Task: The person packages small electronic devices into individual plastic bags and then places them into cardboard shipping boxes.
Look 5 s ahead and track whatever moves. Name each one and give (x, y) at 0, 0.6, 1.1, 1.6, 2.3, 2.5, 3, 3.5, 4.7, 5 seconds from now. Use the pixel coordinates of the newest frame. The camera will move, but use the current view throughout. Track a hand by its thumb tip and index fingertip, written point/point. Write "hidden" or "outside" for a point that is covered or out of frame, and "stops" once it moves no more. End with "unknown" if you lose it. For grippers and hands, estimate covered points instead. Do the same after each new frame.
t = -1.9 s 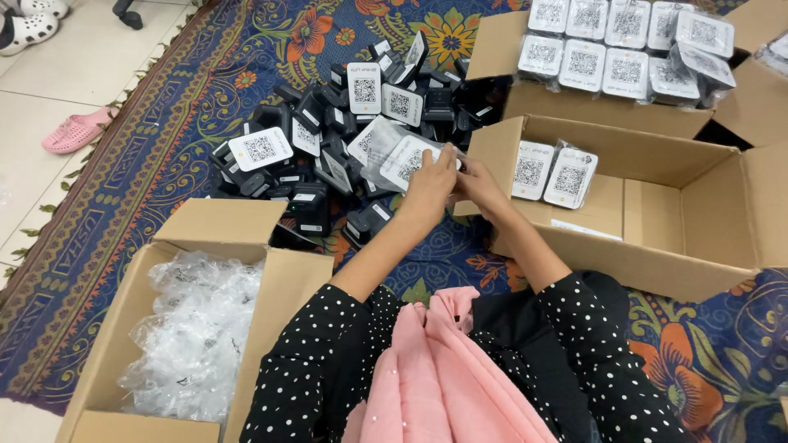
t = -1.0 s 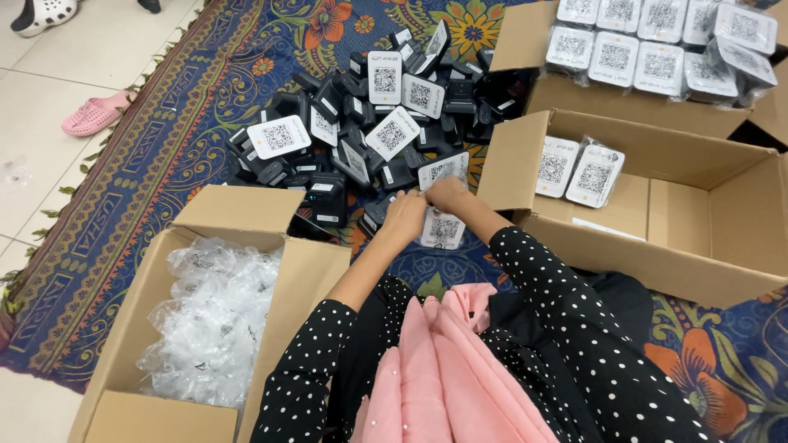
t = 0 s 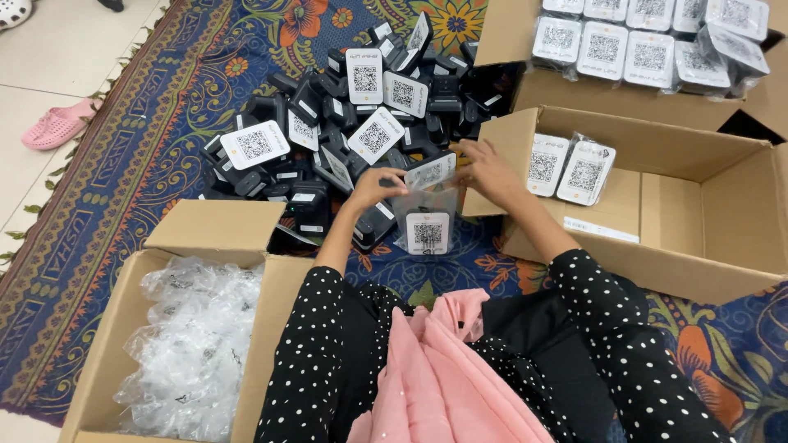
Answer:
black QR code device with white face: (427, 233) (425, 227) (422, 227) (423, 218) (424, 216) (425, 225) (411, 212) (530, 186) (651, 192) (667, 179)
clear plastic bag: (426, 218) (425, 211) (422, 214) (422, 205) (424, 210) (425, 222) (413, 215) (530, 185) (655, 188) (669, 176)
left hand: (403, 198)/(404, 188) (398, 200)/(398, 189) (406, 188)/(413, 190) (414, 192)/(416, 188) (427, 205)/(425, 191) (425, 211)/(423, 203) (400, 205)/(379, 191) (504, 208)/(489, 185) (615, 201)/(615, 186) (602, 193)/(598, 174)
right hand: (464, 187)/(454, 181) (447, 202)/(444, 191) (438, 190)/(429, 189) (425, 183)/(419, 180) (434, 189)/(429, 180) (430, 227)/(432, 204) (418, 196)/(434, 167) (531, 195)/(537, 174) (637, 206)/(645, 196) (619, 196)/(668, 181)

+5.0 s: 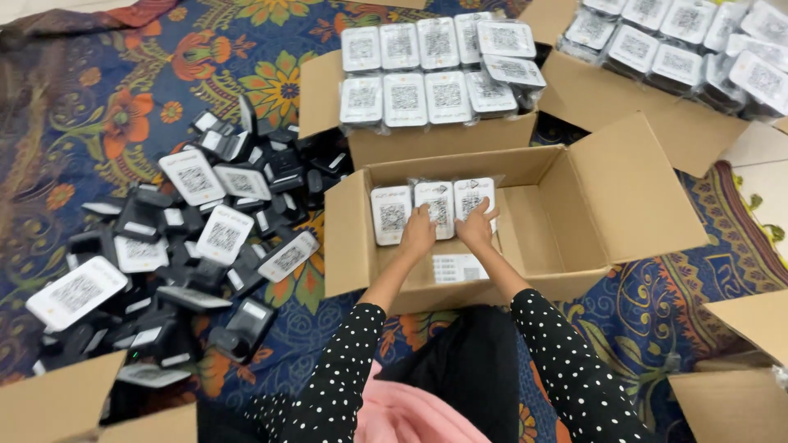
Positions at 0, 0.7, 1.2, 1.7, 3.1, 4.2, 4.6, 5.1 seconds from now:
black QR code device with white face: (475, 202) (450, 224) stops
clear plastic bag: (475, 199) (453, 220) stops
clear plastic bag: hidden hidden hidden outside (63, 415) (238, 325) (220, 316) (216, 315)
left hand: (435, 225)/(427, 208) (93, 334)/(77, 326) outside outside (35, 417)/(31, 416) (174, 307)/(189, 306) (111, 303)/(127, 301) (259, 353)/(232, 319)
right hand: (455, 221)/(488, 196) (133, 343)/(124, 322) (136, 441)/(126, 434) outside/(122, 441) (88, 441)/(91, 411) (261, 290)/(268, 285) (271, 328)/(272, 322) (263, 289)/(271, 297)

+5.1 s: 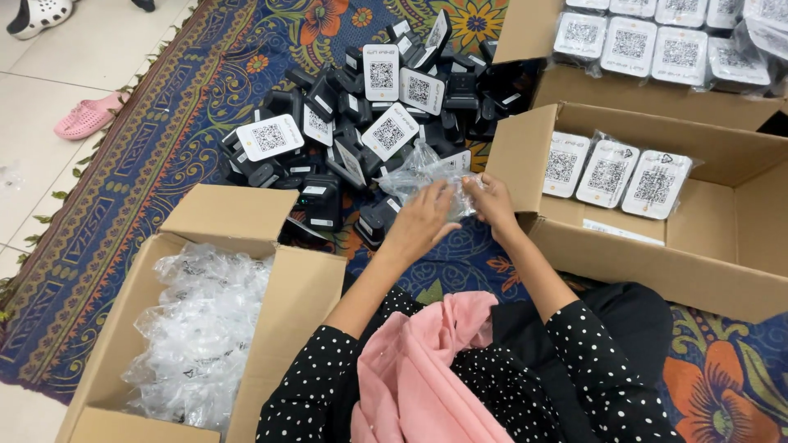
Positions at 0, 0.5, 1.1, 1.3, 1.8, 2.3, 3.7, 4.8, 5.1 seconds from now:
black QR code device with white face: (376, 223) (376, 223) (387, 223) (400, 221) (452, 245) (499, 213) (434, 202) (433, 237) (430, 253)
clear plastic bag: (425, 182) (380, 179) (334, 184) (342, 187) (375, 197) (421, 212) (409, 192) (456, 226) (450, 236)
left hand: (458, 227)/(450, 186) (387, 193)/(396, 178) (345, 212)/(357, 186) (357, 209)/(370, 184) (386, 210)/(408, 178) (419, 206)/(460, 170) (456, 242)/(474, 208) (427, 213)/(424, 216) (440, 227)/(436, 226)
right hand: (465, 177)/(466, 188) (445, 196)/(439, 195) (409, 242)/(394, 201) (405, 246)/(416, 207) (464, 253)/(471, 238) (515, 225)/(506, 206) (473, 210)/(463, 213) (451, 205)/(445, 207) (446, 216)/(441, 213)

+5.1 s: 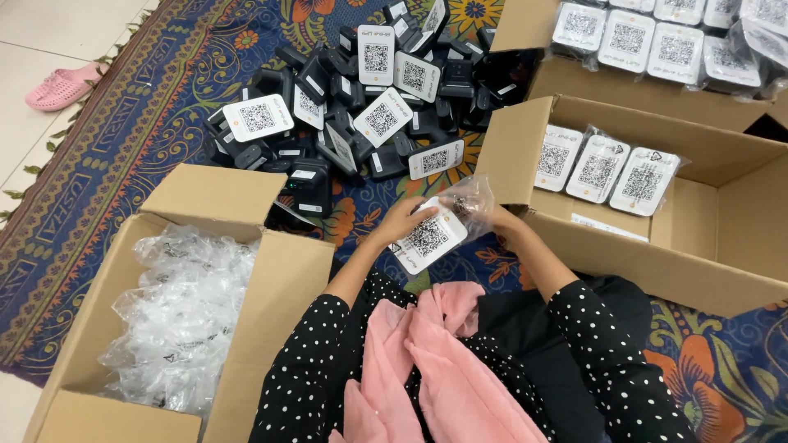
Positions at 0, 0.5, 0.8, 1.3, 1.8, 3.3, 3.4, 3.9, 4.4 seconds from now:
black QR code device with white face: (427, 236) (423, 245) (425, 247) (425, 247) (429, 241) (433, 235) (429, 227) (483, 146) (697, 194)
clear plastic bag: (446, 221) (428, 227) (426, 231) (424, 218) (426, 217) (432, 232) (426, 229) (483, 147) (696, 188)
left hand: (437, 212)/(432, 211) (418, 232)/(412, 216) (408, 220)/(430, 192) (391, 198)/(368, 160) (403, 199)/(408, 195) (435, 221)/(426, 211) (421, 209)/(411, 202) (455, 173)/(436, 154) (629, 201)/(629, 180)
right hand: (443, 201)/(438, 198) (465, 210)/(451, 197) (452, 199)/(446, 192) (465, 194)/(474, 171) (449, 206)/(449, 193) (450, 202)/(443, 207) (453, 200)/(449, 204) (490, 162)/(482, 160) (675, 214)/(695, 192)

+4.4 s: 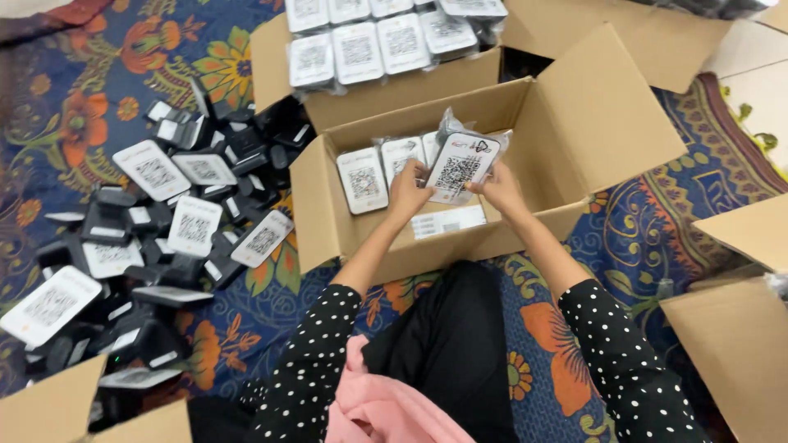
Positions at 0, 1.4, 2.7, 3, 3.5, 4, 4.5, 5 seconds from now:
black QR code device with white face: (462, 169) (500, 142) stops
clear plastic bag: (464, 161) (502, 139) stops
clear plastic bag: hidden hidden hidden outside (101, 405) (195, 346) (244, 275) (240, 299)
left hand: (435, 189)/(424, 172) (300, 214)/(291, 190) outside outside outside (156, 374)/(150, 367) (221, 286)/(233, 277) (187, 309)/(188, 311)
right hand: (466, 186)/(472, 160) (336, 204)/(343, 173) outside/(115, 436) outside/(93, 435) (102, 371)/(94, 383) (252, 310)/(245, 312) (303, 292)/(291, 293) (302, 288)/(320, 303)

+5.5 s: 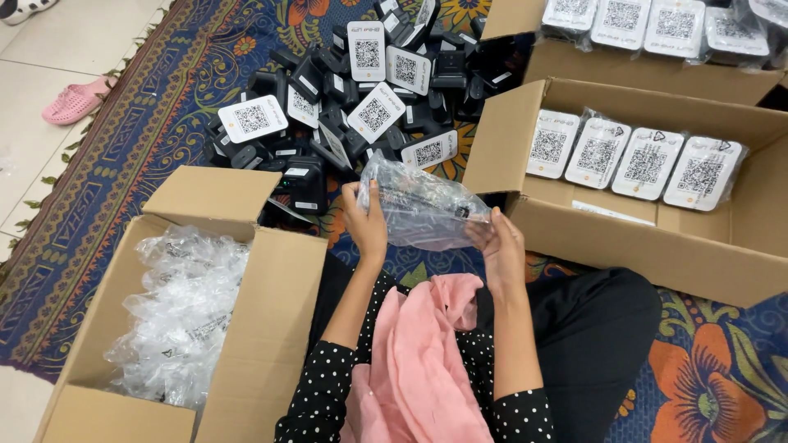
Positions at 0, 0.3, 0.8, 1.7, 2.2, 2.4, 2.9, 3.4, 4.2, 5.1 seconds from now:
black QR code device with white face: (430, 150) (430, 150) (430, 150) (430, 150) (426, 149) (439, 150) (426, 192) (434, 222) (467, 182) (418, 200)
clear plastic bag: (425, 206) (453, 218) (459, 208) (424, 205) (380, 188) (379, 188) (378, 184) (379, 193) (391, 200) (409, 196)
left hand: (373, 182)/(366, 190) (408, 189)/(405, 191) (404, 190)/(375, 176) (392, 215)/(407, 203) (354, 204)/(362, 171) (350, 203)/(358, 168) (351, 202)/(356, 154) (353, 200)/(359, 165) (374, 199)/(397, 152) (443, 239)/(462, 200)
right hand: (497, 212)/(486, 220) (476, 229)/(442, 216) (481, 208)/(493, 182) (414, 250)/(414, 212) (404, 149)/(411, 133) (409, 161)/(425, 155) (432, 212)/(447, 177) (445, 226)/(469, 211) (500, 195)/(480, 188) (447, 216)/(441, 215)

